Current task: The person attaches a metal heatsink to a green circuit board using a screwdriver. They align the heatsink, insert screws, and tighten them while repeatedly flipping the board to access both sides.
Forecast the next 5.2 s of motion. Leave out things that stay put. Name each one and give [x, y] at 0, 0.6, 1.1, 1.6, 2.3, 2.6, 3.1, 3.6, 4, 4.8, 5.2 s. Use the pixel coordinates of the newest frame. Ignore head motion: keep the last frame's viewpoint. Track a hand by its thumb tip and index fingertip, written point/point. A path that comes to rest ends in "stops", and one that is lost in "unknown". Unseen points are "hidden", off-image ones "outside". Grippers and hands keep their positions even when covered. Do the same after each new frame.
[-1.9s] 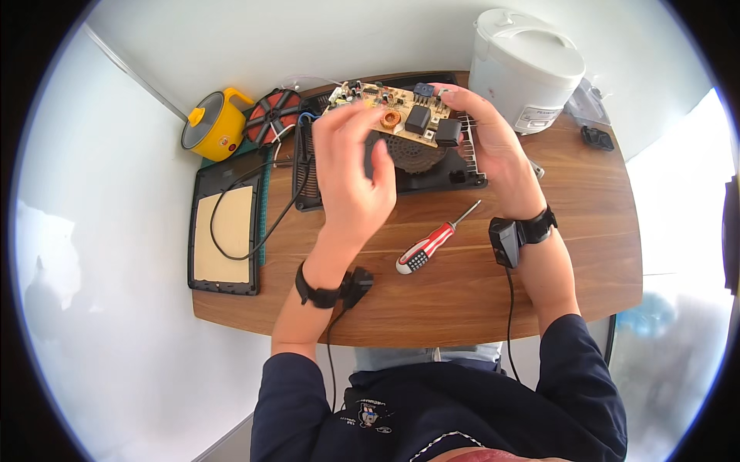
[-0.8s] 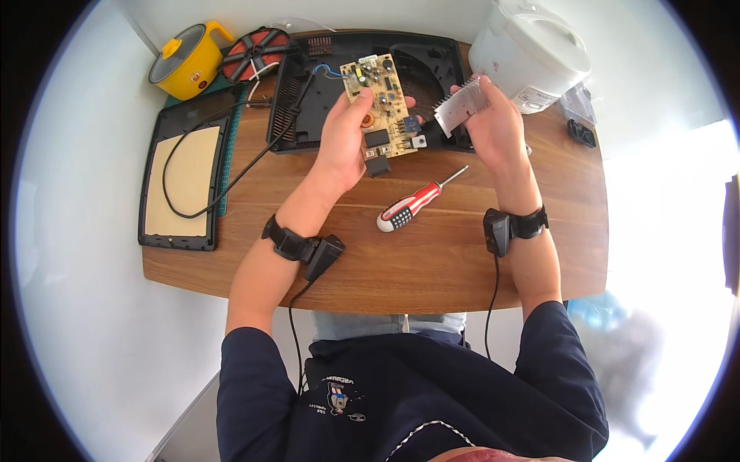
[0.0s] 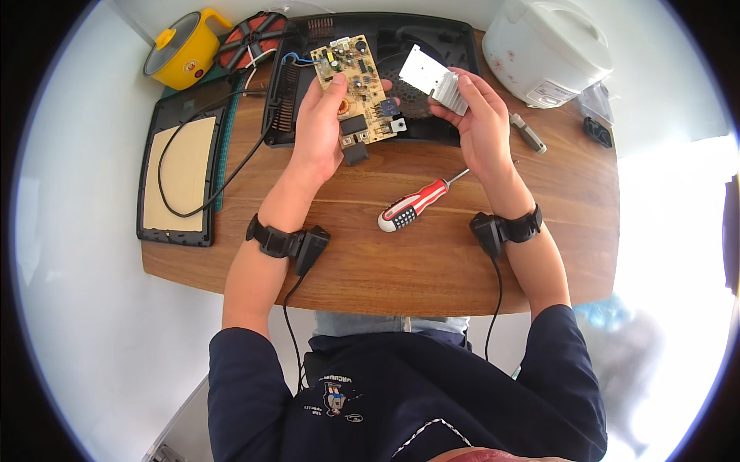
green and tan circuit board: [356, 94] [352, 87] [373, 61] [371, 58] [371, 48] [371, 47] [365, 45] [365, 38] [377, 30] [400, 28] [390, 49]
finned metal heatsink: [434, 80] [425, 73] [440, 61] [434, 60] [436, 59] [436, 58] [433, 57] [442, 68] [453, 77] [466, 69] [418, 88]
left hand: [340, 73]/[365, 66] [333, 68]/[360, 60] [358, 37]/[376, 33] [387, 54]/[369, 35] [416, 61]/[375, 29] [423, 63]/[378, 31] [419, 58]/[379, 26] [426, 65]/[376, 25] [438, 77]/[395, 24] [460, 93]/[386, 58] [439, 82]/[451, 81]
right hand: [466, 75]/[448, 73] [449, 85]/[452, 71] [451, 94]/[452, 79] [451, 100]/[441, 83] [451, 102]/[444, 91] [451, 103]/[444, 92] [449, 103]/[440, 92] [451, 87]/[469, 52] [447, 89]/[444, 75] [469, 83]/[474, 65] [453, 102]/[447, 86]

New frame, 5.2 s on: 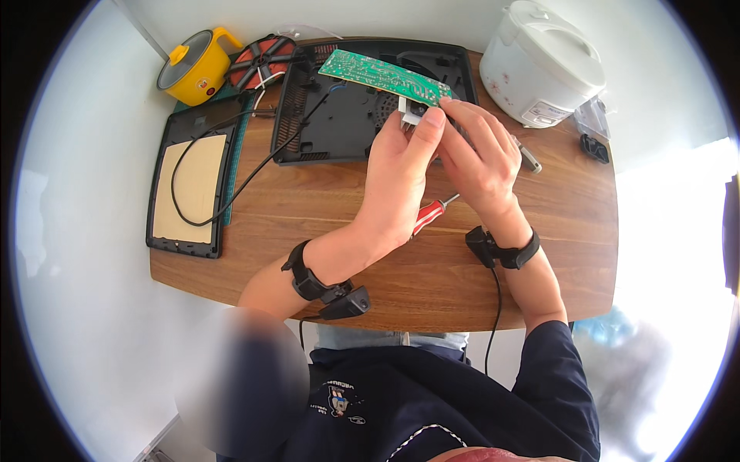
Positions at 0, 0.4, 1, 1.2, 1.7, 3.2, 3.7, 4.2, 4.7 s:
green and tan circuit board: [387, 79] [379, 77] [389, 74] [402, 91] [403, 94] stops
finned metal heatsink: [412, 117] [391, 118] [399, 135] [401, 157] [400, 159] [402, 159] stops
left hand: [431, 111]/[444, 108] [406, 101]/[420, 107] [392, 97]/[415, 98] [400, 116]/[422, 116] [397, 119]/[422, 119] [391, 115]/[416, 108] [376, 108]/[417, 106] [393, 113]/[415, 111] [397, 118]/[418, 117]
right hand: [447, 128]/[440, 113] [427, 138]/[425, 113] [453, 100]/[454, 81] [434, 114]/[431, 93] [431, 117]/[430, 95] stops

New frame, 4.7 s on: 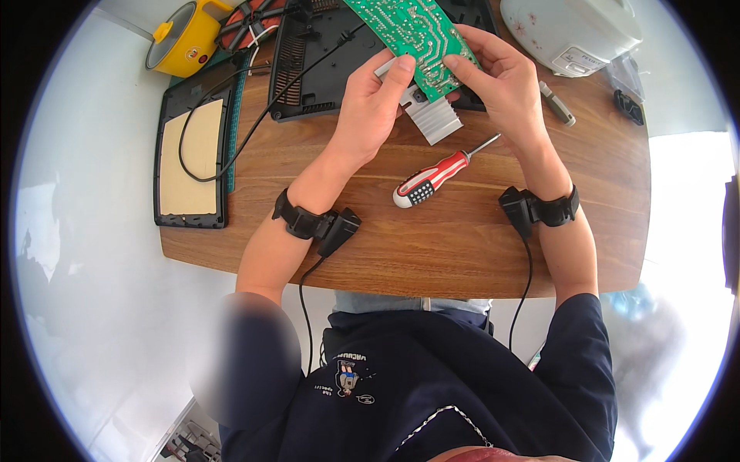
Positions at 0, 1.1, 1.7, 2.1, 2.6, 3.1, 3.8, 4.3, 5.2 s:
green and tan circuit board: [415, 36] [411, 39] [408, 37] [409, 38] [415, 40] [418, 40] [430, 38] [435, 34] [436, 32]
finned metal heatsink: [423, 105] [420, 108] [419, 111] [420, 110] [424, 110] [425, 111] [434, 112] [437, 113] [439, 114]
small metal screw: hidden hidden [526, 116] [528, 105] [531, 89] [534, 69] [422, 64] [416, 69] hidden
left hand: [407, 57]/[434, 57] [416, 64]/[431, 58] [413, 64]/[427, 61] [414, 67]/[428, 59] [421, 69]/[439, 61] [423, 71]/[441, 62] [436, 77]/[445, 63] [439, 82]/[444, 71] [443, 82]/[446, 71]
right hand: [448, 60]/[446, 31] [446, 61]/[445, 33] [573, 68]/[569, 58] [527, 112]/[523, 107] [532, 107]/[526, 106] [541, 75]/[536, 64] [444, 63]/[438, 52] [440, 66]/[434, 57] [442, 67]/[440, 59]

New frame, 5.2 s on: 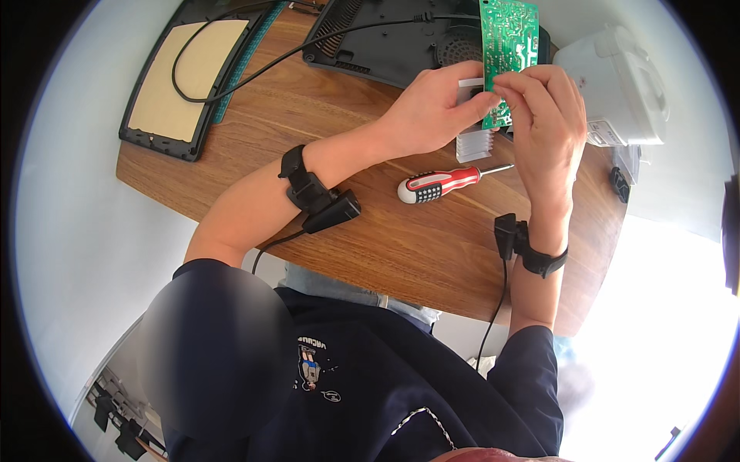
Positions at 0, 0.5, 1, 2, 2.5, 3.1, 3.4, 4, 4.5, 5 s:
green and tan circuit board: [509, 55] [505, 60] [504, 62] [507, 58] [507, 56] [503, 58] [502, 60] [497, 65] stops
stars-and-stripes screwdriver: [447, 181] [447, 181] [447, 181] [447, 181] [447, 181] [447, 181] [447, 181] [465, 171] [537, 230] [581, 147]
right hand: [504, 89]/[508, 81] [502, 88]/[507, 85] [500, 88]/[506, 87] [494, 86]/[510, 105] [492, 87]/[507, 104] [495, 95]/[508, 109] [486, 140]/[499, 145] [418, 194]/[412, 189] [526, 268]/[564, 225] [583, 179]/[652, 159]

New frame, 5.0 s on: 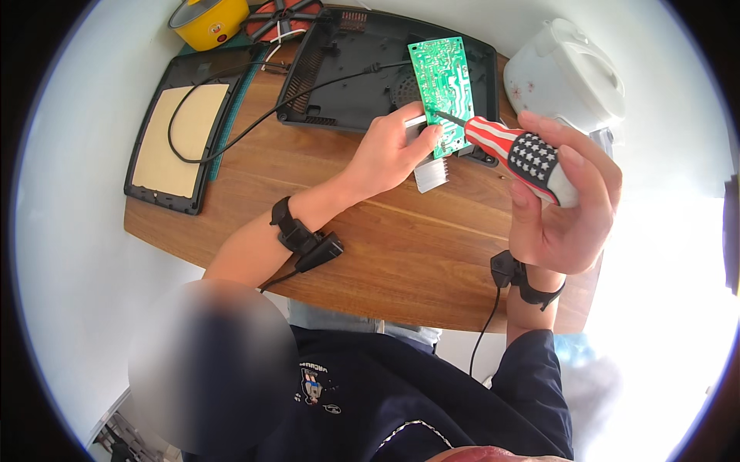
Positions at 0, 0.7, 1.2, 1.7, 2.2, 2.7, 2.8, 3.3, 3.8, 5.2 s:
stars-and-stripes screwdriver: [509, 150] [511, 147] [528, 139] [541, 107] [531, 101] [529, 101] [529, 101] [533, 104] [535, 111] [536, 115]
right hand: [509, 177]/[564, 138] [515, 168]/[566, 122] [546, 159]/[589, 111] [597, 106]/[596, 80] [581, 98]/[573, 76] [578, 98]/[571, 76] [578, 98]/[572, 76] [585, 102]/[585, 76] [588, 111]/[596, 81] [585, 112]/[598, 80]

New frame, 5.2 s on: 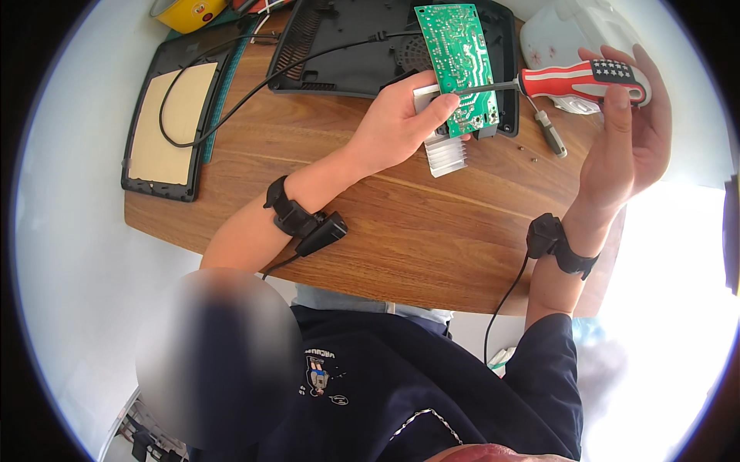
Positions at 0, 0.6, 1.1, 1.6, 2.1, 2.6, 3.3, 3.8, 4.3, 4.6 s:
green and tan circuit board: [458, 69] [454, 68] [446, 62] stops
stars-and-stripes screwdriver: [562, 81] [570, 80] [574, 79] [591, 93] [584, 100] [574, 79] [565, 81] [606, 92] [569, 168] [552, 169]
left hand: [456, 98]/[466, 98] [451, 94]/[468, 92] [440, 89]/[459, 85] [438, 89]/[455, 87] [438, 90]/[454, 88] [437, 90]/[454, 90] [438, 91]/[456, 93] [438, 91]/[451, 93] stops
right hand: [622, 83]/[632, 49] [628, 83]/[635, 52] [605, 71]/[621, 52] [620, 83]/[636, 66] [606, 85]/[622, 71] [615, 75]/[627, 61] [598, 71]/[616, 54] [629, 98]/[655, 90] [563, 189]/[593, 191] [552, 188]/[568, 181]

